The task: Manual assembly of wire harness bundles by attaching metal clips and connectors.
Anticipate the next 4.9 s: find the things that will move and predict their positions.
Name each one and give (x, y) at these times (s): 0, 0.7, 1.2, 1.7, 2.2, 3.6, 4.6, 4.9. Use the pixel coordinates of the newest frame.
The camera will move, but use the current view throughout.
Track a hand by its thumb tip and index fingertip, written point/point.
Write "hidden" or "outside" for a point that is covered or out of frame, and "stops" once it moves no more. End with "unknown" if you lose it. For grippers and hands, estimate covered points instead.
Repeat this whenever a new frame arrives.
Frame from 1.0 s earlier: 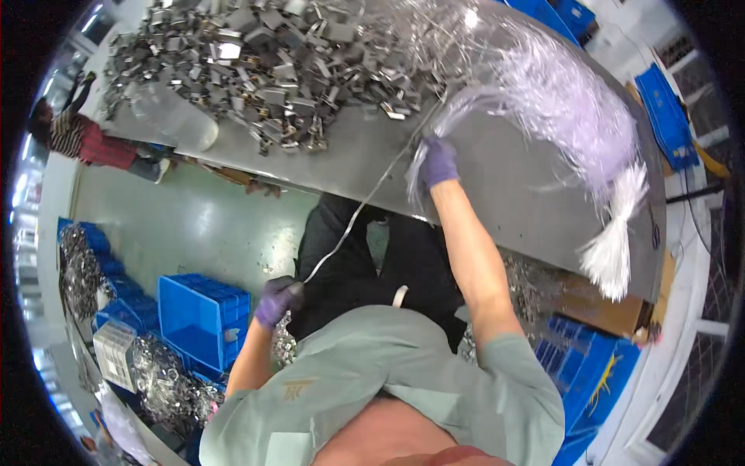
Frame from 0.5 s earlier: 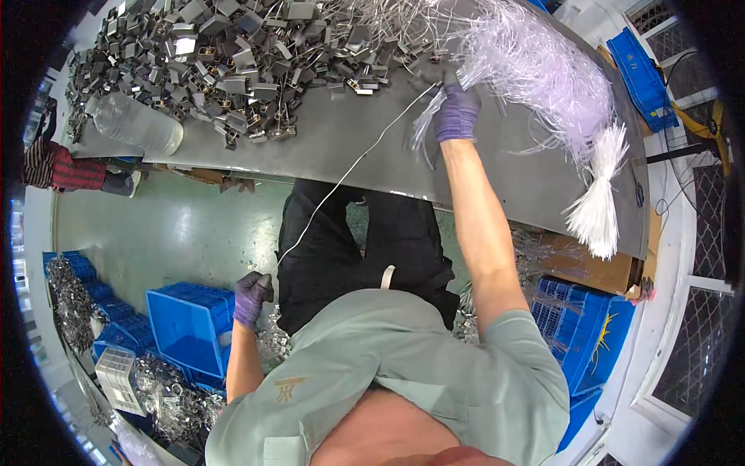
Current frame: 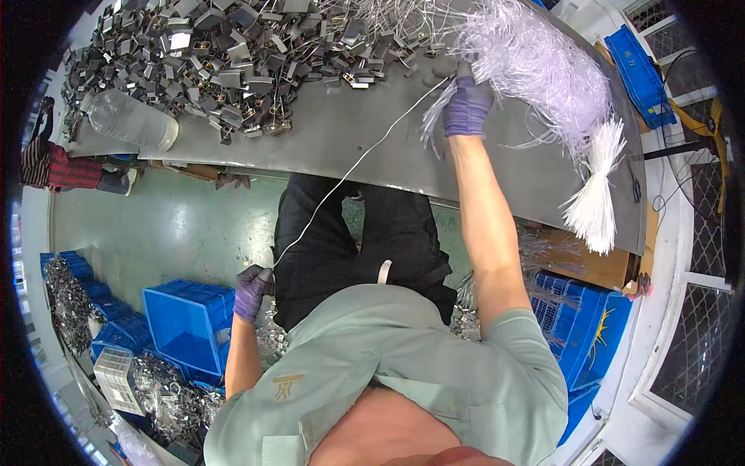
bunch of clear plastic sleeves: (452, 91) (462, 107) (457, 102) (441, 103) (422, 116) (486, 95) (505, 147) (473, 122)
thin wire with metal clip: (347, 175) (353, 139) (387, 154) (381, 154) (383, 153) (432, 94) (461, 106) (461, 106)
thin wire with metal clip: hidden hidden hidden hidden hidden hidden (409, 46) (408, 86)
left hand: (268, 270)/(268, 283) (305, 225)/(306, 239) (349, 201)/(348, 214) (349, 201)/(350, 213) (365, 182)/(364, 196) (410, 109)/(410, 123) (420, 72)/(417, 70) (390, 107)/(393, 101)
right hand: (462, 62)/(460, 58) (458, 82)/(453, 80) (441, 102)/(440, 104) (427, 104)/(425, 108) (398, 130)/(403, 129) (477, 97)/(472, 98) (469, 163)/(468, 163) (444, 146)/(446, 137)

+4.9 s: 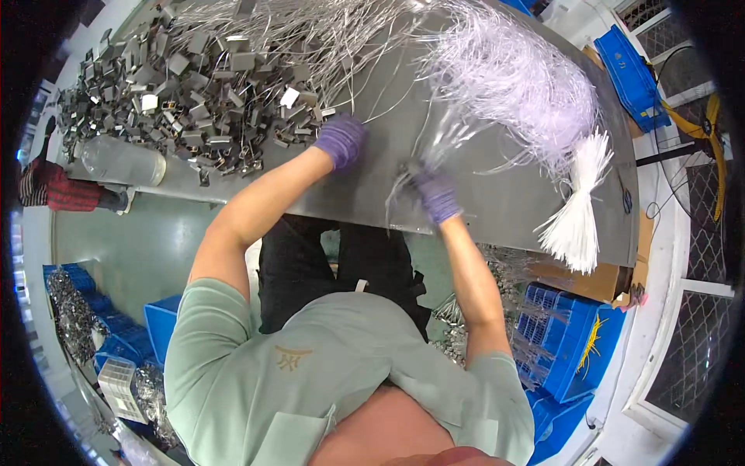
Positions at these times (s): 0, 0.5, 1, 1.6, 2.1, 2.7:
bunch of clear plastic sleeves: (438, 151) (447, 150) (419, 134) (388, 146) (340, 134) (371, 129)
thin wire with metal clip: (375, 116) (372, 121) (376, 147) (362, 156) (278, 213) (285, 215)
left hand: (357, 140)/(361, 132) (351, 159)/(367, 136) (370, 167)/(367, 159) (359, 162)/(358, 150) (259, 288)/(269, 275) (242, 297)/(237, 272)
right hand: (408, 178)/(412, 168) (423, 152)/(421, 150) (396, 137)/(392, 134) (356, 177)/(364, 174) (318, 147)/(316, 151) (375, 97)/(368, 95)

